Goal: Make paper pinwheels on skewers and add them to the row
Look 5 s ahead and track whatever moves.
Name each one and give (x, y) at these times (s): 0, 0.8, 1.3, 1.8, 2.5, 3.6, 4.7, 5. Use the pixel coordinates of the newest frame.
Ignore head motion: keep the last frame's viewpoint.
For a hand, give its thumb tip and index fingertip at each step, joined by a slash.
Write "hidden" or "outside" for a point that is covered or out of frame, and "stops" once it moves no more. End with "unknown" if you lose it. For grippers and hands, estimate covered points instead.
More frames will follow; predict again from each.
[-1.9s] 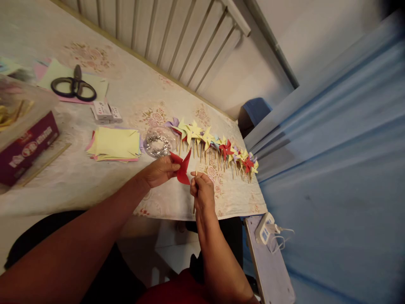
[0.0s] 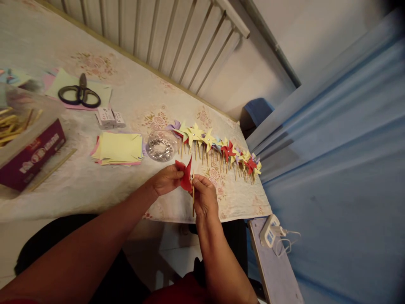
red paper pinwheel: (186, 176) (181, 176) (178, 177) stops
wooden skewer: (193, 196) (188, 194) (185, 193) (182, 191) (182, 183) stops
left hand: (185, 174)/(186, 173) (183, 173)/(181, 174) (181, 172)/(177, 174) stops
right hand: (193, 179)/(194, 178) (187, 177)/(189, 178) (184, 178)/(186, 180) stops

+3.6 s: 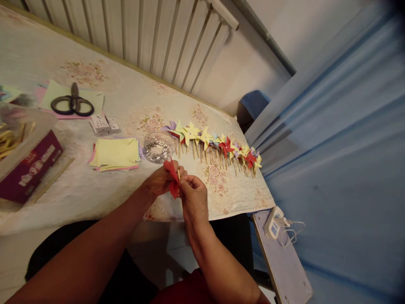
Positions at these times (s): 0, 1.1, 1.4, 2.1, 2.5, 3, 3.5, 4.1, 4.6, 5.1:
red paper pinwheel: (173, 177) (174, 177) (174, 176) (179, 175) (179, 177) (179, 177) (171, 178) (172, 178) (176, 168) (181, 169)
wooden skewer: (180, 182) (180, 181) (180, 182) hidden hidden hidden (177, 183) (182, 184) (186, 184) (188, 186)
left hand: (177, 172)/(171, 175) (179, 173)/(173, 174) (180, 173)/(174, 174) (181, 174)/(177, 174) (183, 176)/(178, 174) (184, 176)/(179, 175) (176, 176)/(171, 175) (179, 174)/(172, 176) (178, 166)/(174, 163) (181, 168)/(180, 163)
right hand: (179, 179)/(181, 182) (179, 180)/(182, 181) (178, 179)/(182, 181) (181, 179)/(184, 181) (182, 179)/(184, 182) (182, 180)/(185, 182) (177, 180)/(178, 183) (178, 179)/(178, 183) (187, 185)/(187, 185) (190, 189)/(188, 191)

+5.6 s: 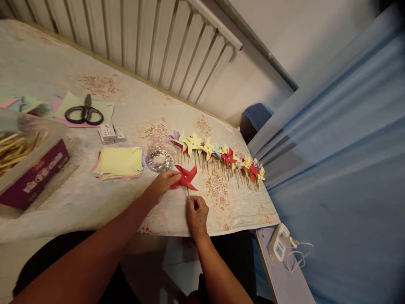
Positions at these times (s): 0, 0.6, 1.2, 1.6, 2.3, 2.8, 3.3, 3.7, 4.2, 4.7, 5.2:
left hand: (184, 175)/(182, 176) (183, 174)/(181, 179) (172, 184)/(170, 182) (167, 194)/(165, 192) (177, 189)/(171, 185) (176, 185)/(171, 187) (180, 188)/(174, 192) (185, 193)/(179, 194) (187, 193)/(184, 193) (188, 191)/(184, 192) (192, 192)/(185, 193)

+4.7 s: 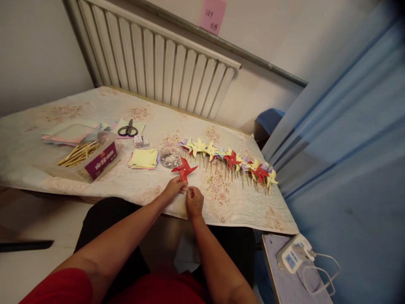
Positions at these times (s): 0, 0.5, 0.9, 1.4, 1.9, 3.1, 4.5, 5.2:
left hand: (188, 182)/(185, 183) (191, 183)/(186, 184) (175, 182)/(173, 184) (154, 186)/(157, 186) stops

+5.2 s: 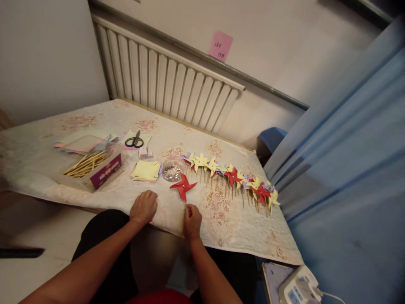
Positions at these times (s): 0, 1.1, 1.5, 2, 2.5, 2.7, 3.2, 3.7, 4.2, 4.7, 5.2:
red paper pinwheel: (184, 186) (184, 186) (185, 185) (184, 186) (184, 185) (184, 185) (184, 185) (187, 184) (202, 180) (202, 170) (197, 162)
wooden skewer: (187, 204) (186, 204) (187, 204) (187, 205) (187, 204) (187, 204) (186, 204) (188, 202) (198, 197) (199, 185) (195, 177)
right hand: (188, 209)/(184, 208) (188, 209)/(185, 207) (187, 209)/(185, 207) (188, 209)/(184, 208) (188, 209)/(185, 207) (188, 209)/(185, 207) (188, 209)/(185, 207) (189, 209)/(186, 206) (199, 203)/(196, 202) (200, 191)/(197, 191) (196, 182)/(194, 180)

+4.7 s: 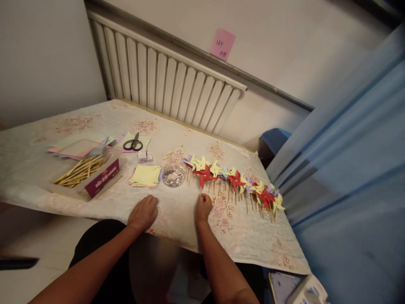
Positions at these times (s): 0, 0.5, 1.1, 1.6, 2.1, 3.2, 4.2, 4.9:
red paper pinwheel: (205, 175) (200, 166) stops
wooden skewer: (202, 191) (197, 182) (197, 179) stops
left hand: (154, 207)/(155, 207) (153, 207)/(155, 208) (154, 208)/(155, 209) (154, 208)/(155, 208) (154, 208)/(155, 208) (155, 205)/(155, 205) (154, 205)/(155, 206) (151, 199)/(152, 200)
right hand: (202, 197)/(199, 196) (198, 186)/(196, 185) (197, 183)/(194, 182) (197, 183)/(194, 182) (197, 183)/(194, 182) (199, 203)/(195, 199) (195, 211)/(190, 208) (192, 210)/(188, 211)

